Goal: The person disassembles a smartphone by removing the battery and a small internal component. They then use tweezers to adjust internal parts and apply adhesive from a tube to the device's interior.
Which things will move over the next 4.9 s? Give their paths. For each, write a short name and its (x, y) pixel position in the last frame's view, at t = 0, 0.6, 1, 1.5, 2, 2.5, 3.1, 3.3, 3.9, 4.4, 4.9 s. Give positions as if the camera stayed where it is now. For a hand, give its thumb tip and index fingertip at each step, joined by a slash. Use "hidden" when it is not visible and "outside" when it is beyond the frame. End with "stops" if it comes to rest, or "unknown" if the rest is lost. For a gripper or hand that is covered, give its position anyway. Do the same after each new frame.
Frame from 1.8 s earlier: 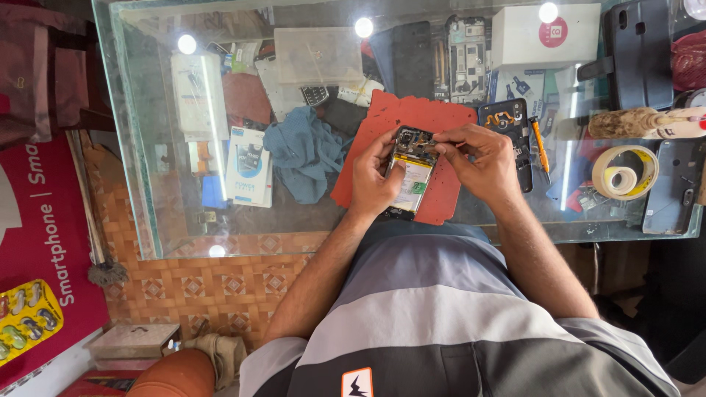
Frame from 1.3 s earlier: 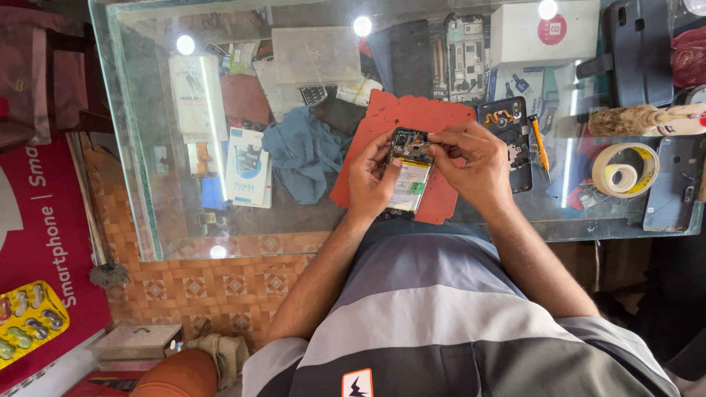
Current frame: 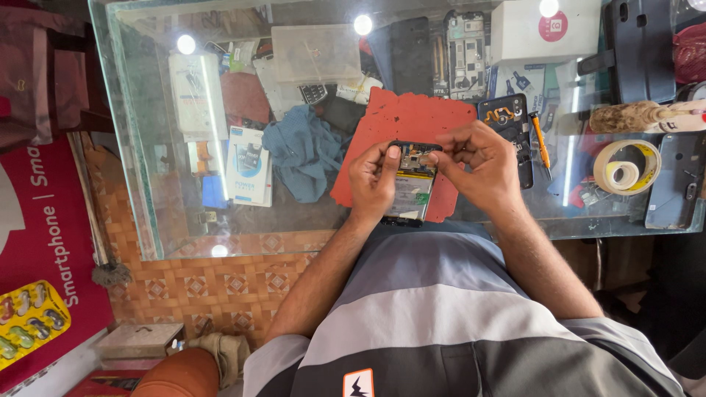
opened smartphone chassis: (409, 182) (417, 178) (421, 179) (427, 177) (404, 173) (413, 176) (414, 175) (415, 174) (416, 177) (421, 180) (423, 182)
white phone battery with yellow edges: (410, 196) (419, 192) (425, 194) (431, 194) (405, 185) (413, 190) (414, 189) (415, 188) (417, 191) (421, 189) (423, 189)
left hand: (395, 150)/(403, 149) (418, 162)/(415, 144) (424, 171)/(419, 153) (431, 173)/(427, 161) (397, 158)/(396, 131) (404, 168)/(401, 129) (406, 167)/(402, 129) (407, 168)/(402, 128) (406, 171)/(407, 136) (408, 184)/(411, 154) (409, 187)/(415, 160)
right hand: (435, 156)/(439, 142) (442, 147)/(436, 142) (439, 164)/(439, 146) (444, 159)/(448, 153) (434, 164)/(428, 149) (427, 163)/(433, 154) (428, 162)/(433, 153) (430, 162)/(434, 151) (435, 174)/(441, 160) (435, 181)/(443, 162) (437, 183)/(446, 163)

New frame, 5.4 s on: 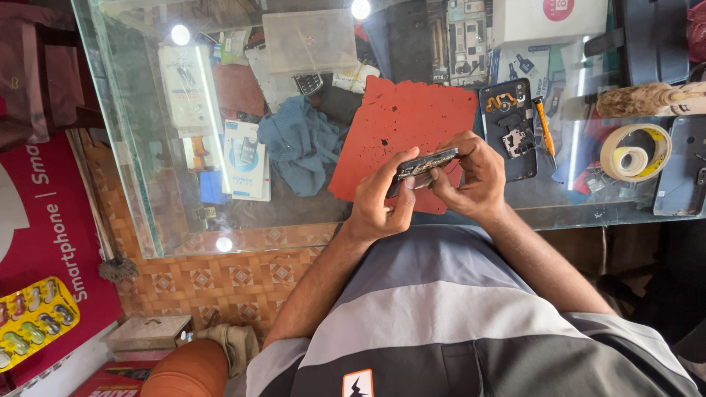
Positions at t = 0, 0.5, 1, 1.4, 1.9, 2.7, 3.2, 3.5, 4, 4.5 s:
opened smartphone chassis: (422, 172) (426, 173) (419, 169) (395, 154) (390, 147) (388, 152) (389, 151) (389, 153) (421, 159) (430, 159)
white phone battery with yellow edges: (422, 181) (424, 181) (420, 183) (405, 180) (409, 173) (449, 108) (435, 109) stops
left hand: (409, 178)/(412, 150) (412, 181)/(416, 152) (403, 175)/(407, 142) (382, 146)/(375, 117) (371, 137)/(345, 107) (372, 153)/(350, 120) (369, 150)/(352, 122) (372, 153)/(355, 122) (402, 173)/(396, 128) (411, 176)/(412, 133)
right hand: (434, 169)/(446, 155) (437, 171)/(448, 154) (437, 169)/(445, 150) (424, 172)/(434, 121) (403, 216)/(428, 163) (446, 139)/(462, 110) (429, 138)/(443, 104) (430, 140)/(439, 110) (414, 167)/(425, 128) (419, 169)/(436, 133)

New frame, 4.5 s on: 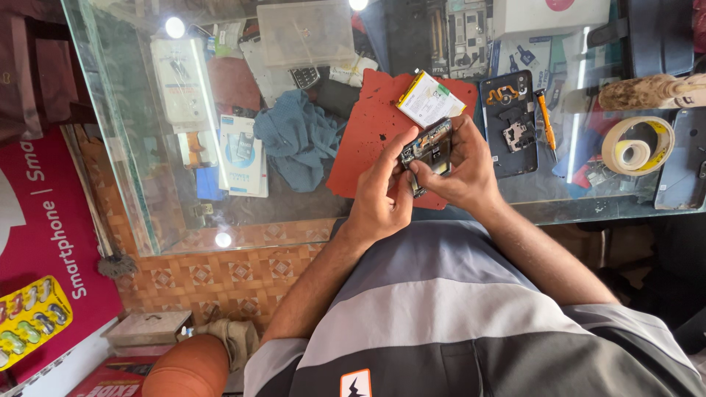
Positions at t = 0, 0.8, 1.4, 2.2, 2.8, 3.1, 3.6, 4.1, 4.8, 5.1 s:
opened smartphone chassis: (427, 156) (415, 153) (407, 155) (413, 176) (401, 190) (403, 190) (402, 188) (404, 188) stops
left hand: (407, 174)/(408, 130) (405, 152)/(392, 117) (392, 145)/(377, 115) (398, 162)/(385, 124) (417, 179)/(396, 137) (422, 180)/(404, 150) (424, 174)/(406, 154) (423, 176)/(406, 153) (430, 179)/(414, 153) (433, 178)/(417, 158)
right hand: (416, 166)/(434, 128) (431, 142)/(426, 121) (435, 148)/(425, 125) (436, 156)/(436, 139) (429, 184)/(424, 138) (430, 187)/(426, 139) (444, 165)/(443, 156) (443, 162)/(446, 155) (442, 161)/(448, 155) (441, 166)/(450, 161)

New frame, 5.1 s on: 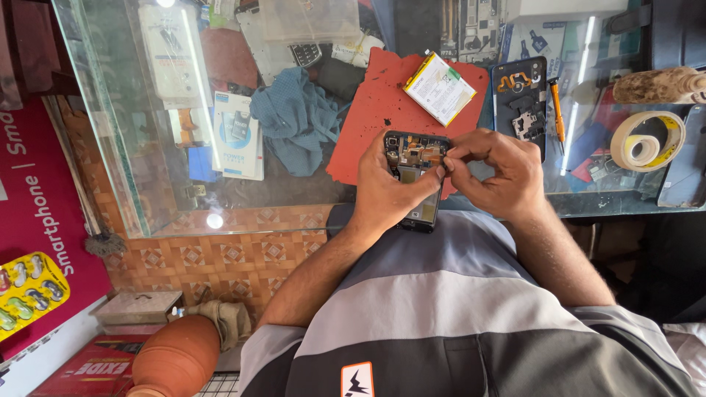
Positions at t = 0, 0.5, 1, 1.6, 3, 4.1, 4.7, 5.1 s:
opened smartphone chassis: (415, 180) (416, 182) (421, 181) (426, 185) (429, 193) (435, 192) stops
left hand: (441, 169)/(425, 147) (445, 171)/(427, 152) (451, 181)/(414, 174) (455, 188)/(413, 183) (457, 193)/(415, 188) (461, 194)/(420, 188) (462, 192)/(426, 182) (462, 192)/(425, 189)
right hand: (449, 157)/(459, 152) (456, 163)/(466, 142) (462, 168)/(465, 154) (465, 175)/(470, 160) (464, 184)/(469, 170) (469, 181)/(474, 171) stops

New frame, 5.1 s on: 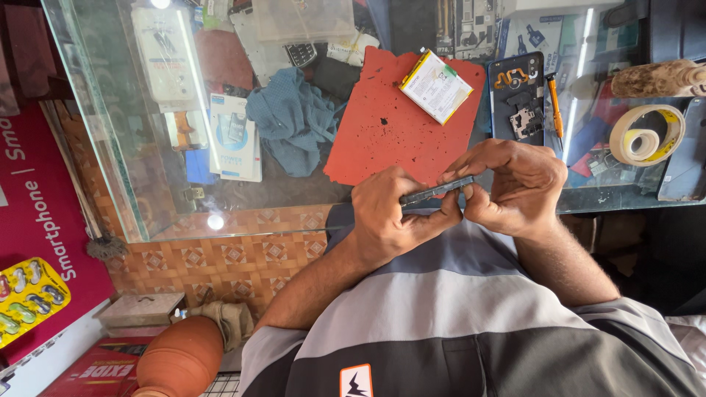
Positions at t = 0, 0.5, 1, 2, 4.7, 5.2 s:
opened smartphone chassis: (436, 192) (413, 185) (421, 181) (430, 185) (427, 183) (423, 182)
left hand: (459, 192)/(421, 189) (442, 179)/(416, 165) (450, 182)/(417, 169) (451, 189)/(428, 177) (403, 161)/(411, 152) (399, 159)/(407, 152)
right hand: (464, 178)/(469, 170) (459, 176)/(460, 156) (462, 172)/(468, 156) (461, 171)/(470, 152) unknown

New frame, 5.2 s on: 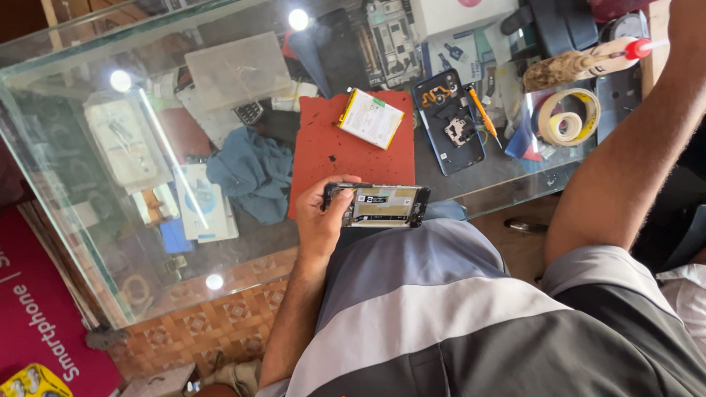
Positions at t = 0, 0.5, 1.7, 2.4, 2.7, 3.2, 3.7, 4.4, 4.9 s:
opened smartphone chassis: (376, 205) (377, 204) (386, 220) (385, 209) (383, 206) (368, 200) (362, 192) (333, 186) (328, 201)
metal tweezers: hidden hidden (446, 70) (502, 87) (461, 135) (363, 72) (374, 44) (401, 157) (417, 171)
left hand: (348, 190)/(354, 182) (350, 190)/(353, 180) (345, 200)/(355, 198) (340, 192)/(351, 186) (340, 193)/(350, 186) (330, 189)/(335, 180) (330, 179)/(335, 172) (328, 168)/(324, 163) (338, 181)/(318, 164)

